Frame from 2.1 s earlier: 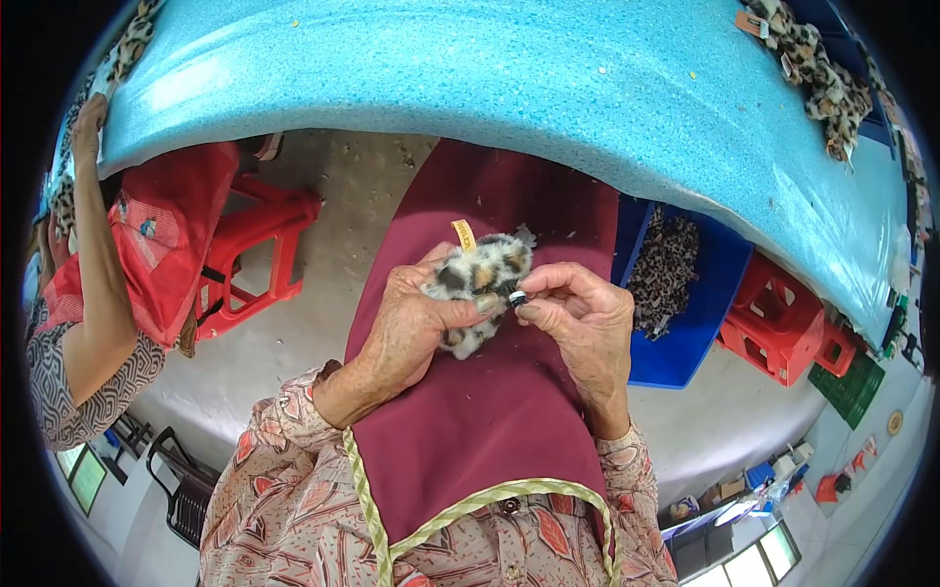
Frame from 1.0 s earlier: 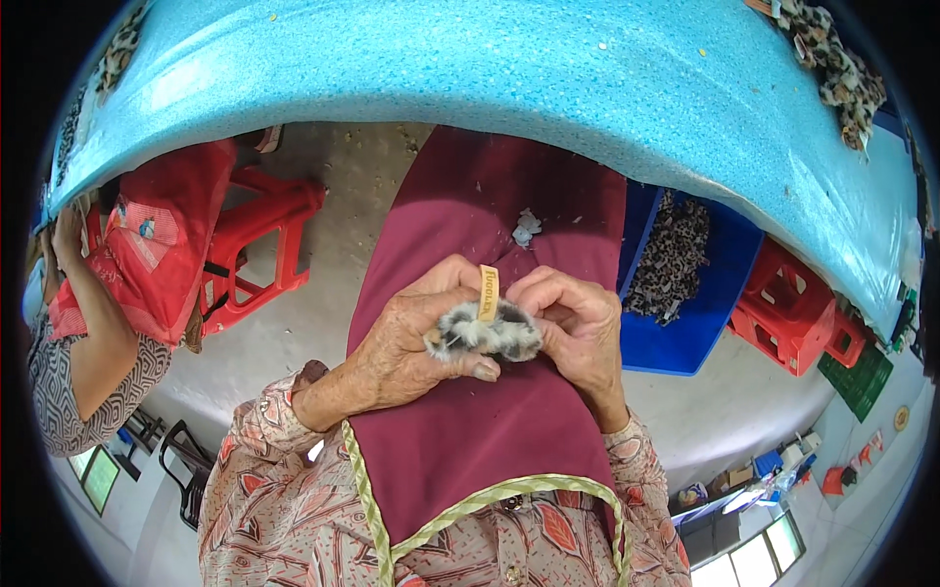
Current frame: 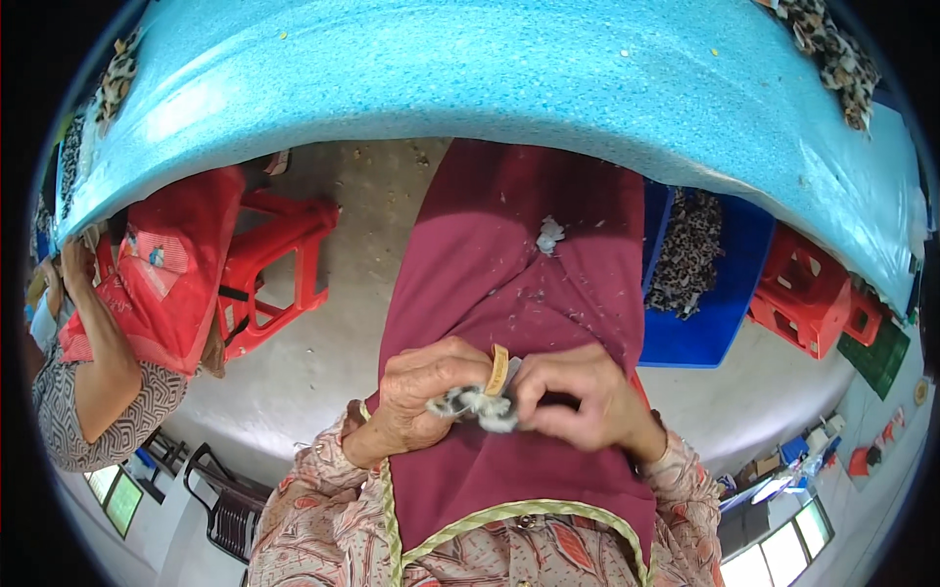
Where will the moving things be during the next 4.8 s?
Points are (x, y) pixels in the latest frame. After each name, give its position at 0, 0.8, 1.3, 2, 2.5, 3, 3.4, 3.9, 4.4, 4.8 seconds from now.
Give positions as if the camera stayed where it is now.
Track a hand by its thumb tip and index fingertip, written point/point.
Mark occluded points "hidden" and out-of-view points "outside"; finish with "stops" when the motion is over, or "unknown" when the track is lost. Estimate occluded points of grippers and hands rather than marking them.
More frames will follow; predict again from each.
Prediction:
leopard-print plush toy: (480, 402) (499, 415) (506, 430) (515, 426) (502, 397) (507, 367) (508, 358) (523, 354) (534, 364) (536, 370)
translucent plastic washer: hidden (573, 248) (497, 380) (508, 386) hidden hidden hidden hidden hidden hidden
left hand: (486, 408)/(488, 381) (492, 433)/(491, 404) (487, 430)/(510, 425) (509, 422)/(518, 415) (509, 398)/(511, 345) (513, 373)/(510, 335) (513, 362)/(505, 330) (512, 364)/(524, 299) (485, 325)/(530, 313) (525, 324)/(549, 319)
right hand: (533, 408)/(535, 404) (579, 242)/(569, 227) (497, 364)/(493, 368) (510, 385)/(506, 371) (523, 370)/(517, 353) (510, 386)/(526, 356) (513, 364)/(530, 352) (543, 317)/(552, 316) (556, 322)/(560, 320) (544, 333)/(536, 314)

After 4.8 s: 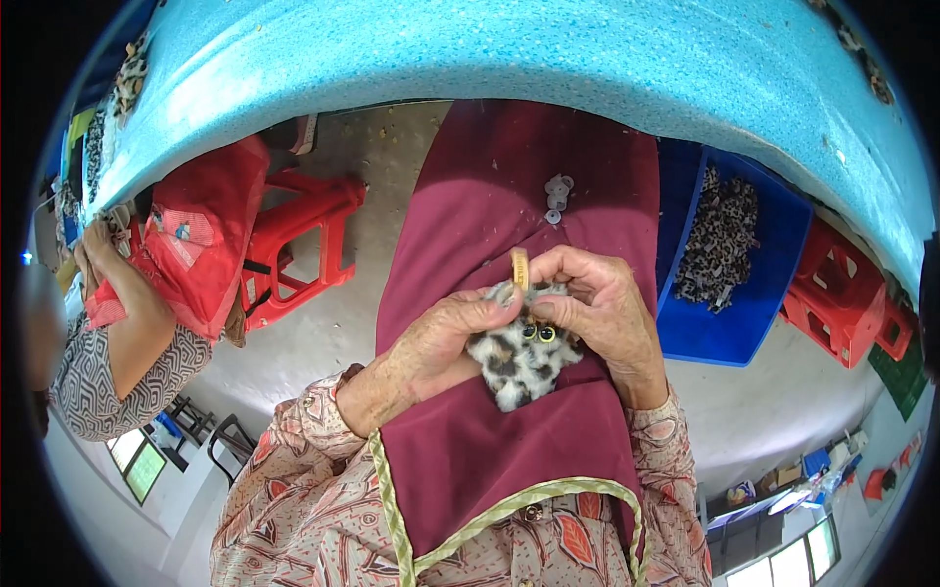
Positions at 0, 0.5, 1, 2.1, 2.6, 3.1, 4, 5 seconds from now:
leopard-print plush toy: (520, 345) (501, 309) (501, 309) (505, 322) (501, 312) (471, 272) (452, 232) (492, 241)
left hand: (507, 294)/(540, 292) (444, 276)/(512, 272) (472, 270)/(516, 274) (479, 273)/(529, 282) (476, 277)/(512, 276) (444, 242)/(462, 243) (425, 200)/(457, 194) (454, 200)/(507, 198)
right hand: (529, 306)/(523, 285) (544, 278)/(551, 262) (523, 264)/(516, 246) (530, 275)/(530, 253) (521, 270)/(520, 235) unknown

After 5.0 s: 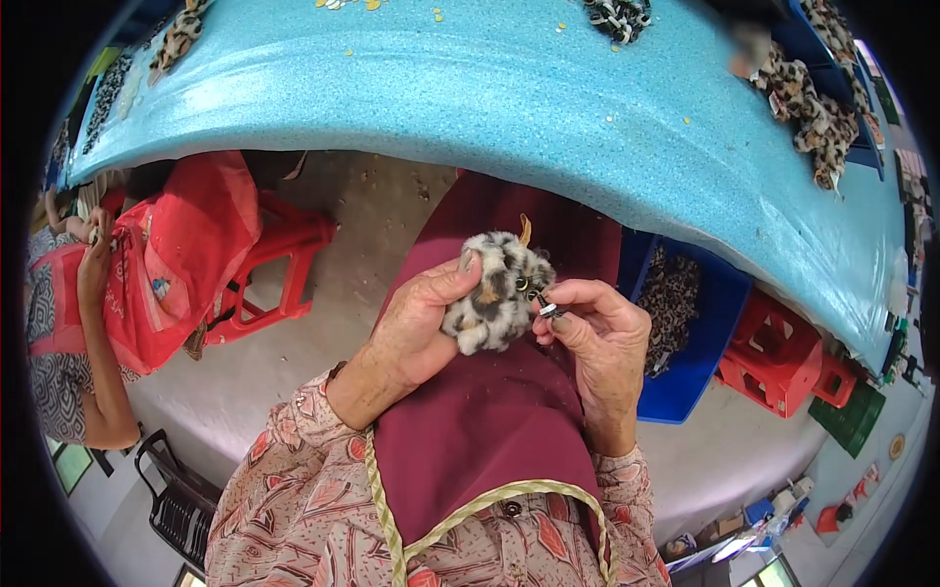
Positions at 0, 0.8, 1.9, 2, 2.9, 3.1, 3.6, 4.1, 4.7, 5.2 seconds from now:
leopard-print plush toy: (496, 292) (501, 288) (497, 343) (502, 364) (460, 379) (461, 379) (462, 396) (460, 401) (467, 411) (474, 411)
small black and white toy part: (548, 308) (519, 310) hidden hidden hidden hidden hidden hidden hidden hidden
left hand: (475, 254)/(510, 259) (495, 265)/(516, 268) (483, 363)/(487, 344) (480, 375)/(491, 356) (432, 392)/(433, 395) (439, 385)/(441, 393) (442, 416)/(447, 405) (443, 413)/(448, 404) (457, 397)/(468, 383) (462, 404)/(473, 385)
right hand: (552, 312)/(549, 293) (524, 319)/(526, 298) (521, 363)/(519, 356) (535, 363)/(533, 346) (500, 412)/(494, 407) (506, 400)/(501, 398) (499, 425)/(487, 407) (490, 417)/(483, 404) (510, 397)/(504, 382) (557, 255)/(548, 244)

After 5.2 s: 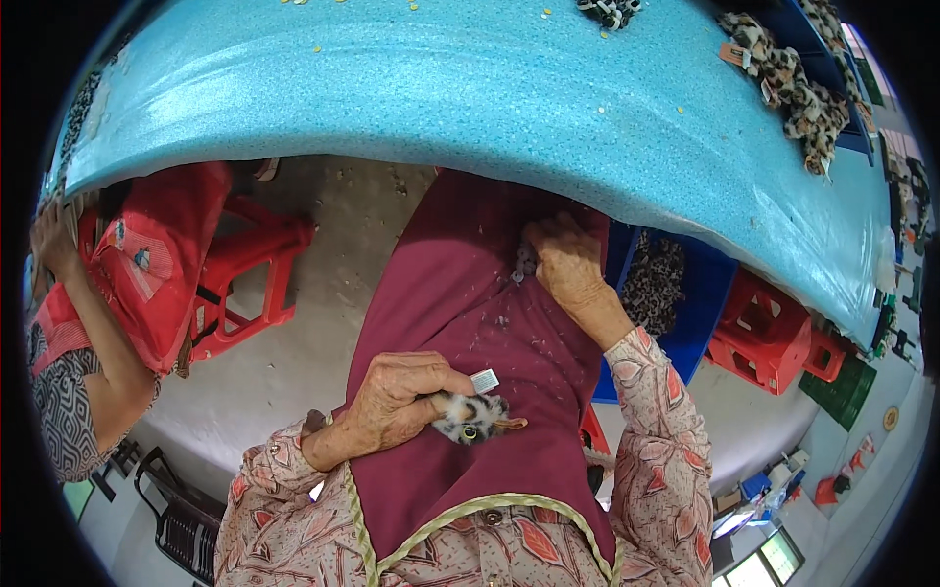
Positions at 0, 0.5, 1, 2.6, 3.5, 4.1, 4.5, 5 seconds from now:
leopard-print plush toy: (472, 417) (466, 413) (461, 414) (471, 376) (542, 404) (566, 429) (735, 380) hidden
left hand: (459, 410)/(469, 391) (450, 419)/(470, 412) (446, 421)/(466, 410) (460, 372)/(465, 349) (520, 404)/(549, 375) (548, 410)/(558, 401) (581, 349)/(578, 343) (539, 306)/(537, 301)
right hand: (545, 247)/(535, 237) (462, 376)/(460, 353) (461, 381)/(459, 359) (478, 392)/(487, 369) (571, 385)/(570, 373) (585, 396)/(588, 388) (780, 321)/(795, 307) (834, 152)/(837, 145)

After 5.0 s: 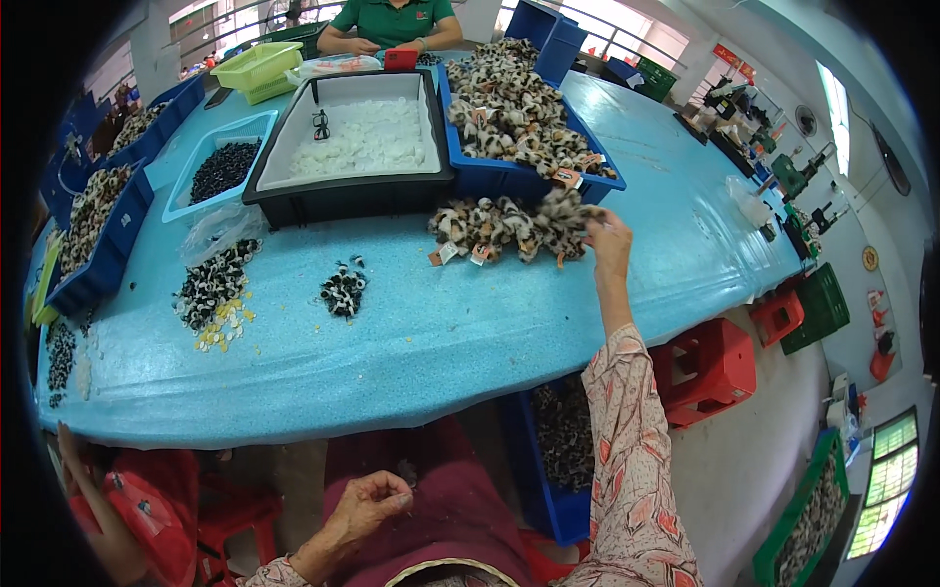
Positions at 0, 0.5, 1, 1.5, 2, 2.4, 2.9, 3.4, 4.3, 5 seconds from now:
leopard-print plush toy: (566, 225) (489, 407) (424, 530) (426, 525) (407, 502) (400, 489) (402, 478) (389, 511) stops
left hand: (410, 498)/(410, 496) (451, 450)/(461, 429) (388, 475)/(399, 476) (424, 560)/(417, 532) (401, 485)/(419, 491) (383, 470)/(408, 479) (399, 520)/(416, 504) (405, 525)/(389, 516) (381, 504)/(402, 504) (378, 508)/(408, 506)
right hand: (589, 218)/(590, 208) (542, 400)/(522, 381) (463, 510)/(468, 504) (456, 514)/(457, 504) (432, 484)/(427, 473) (431, 470)/(419, 467) (429, 466)/(419, 466) (412, 526)/(404, 512) (423, 496)/(415, 491) (407, 495)/(420, 507)

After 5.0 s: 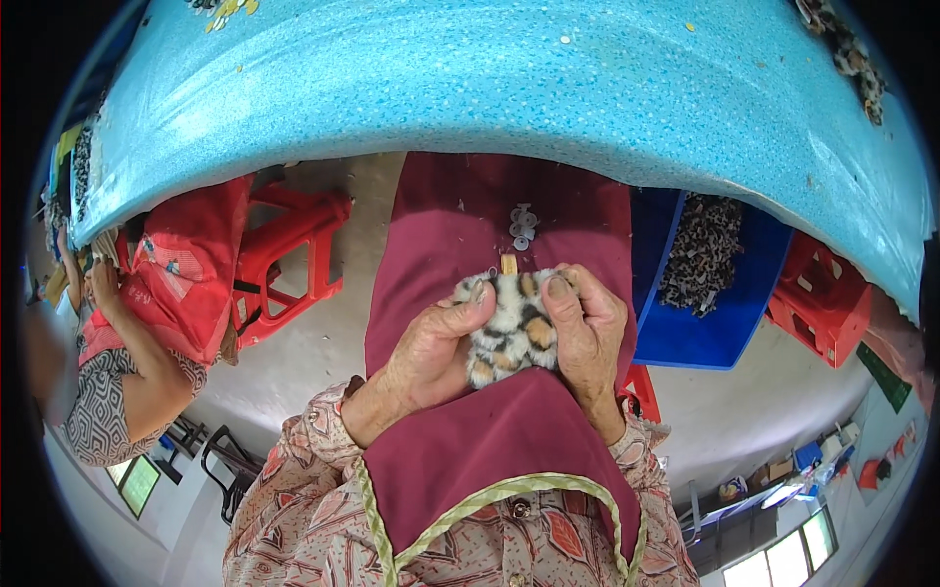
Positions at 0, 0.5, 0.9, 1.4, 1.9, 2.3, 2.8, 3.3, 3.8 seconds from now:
leopard-print plush toy: (510, 326) (505, 330) (504, 327) (466, 307) (453, 284) (444, 270) (468, 275) (486, 272) (489, 276)
small black and white toy part: hidden hidden hidden hidden outside outside outside (607, 256) (526, 288)
small black and white toy part: hidden hidden hidden hidden hidden outside (689, 4) stops
left hand: (485, 288)/(527, 289) (477, 281)/(522, 289) (484, 296)/(518, 287) (448, 287)/(474, 259) (427, 263)/(455, 237) (419, 247)/(444, 225) (440, 248)/(464, 228) (455, 233)/(493, 222) (471, 255)/(494, 239)
right hand: (540, 282)/(547, 300) (549, 279)/(547, 306) (548, 277)/(539, 295) (607, 259)/(610, 235) outside outside outside (613, 262)/(618, 228) (529, 296)/(534, 266)

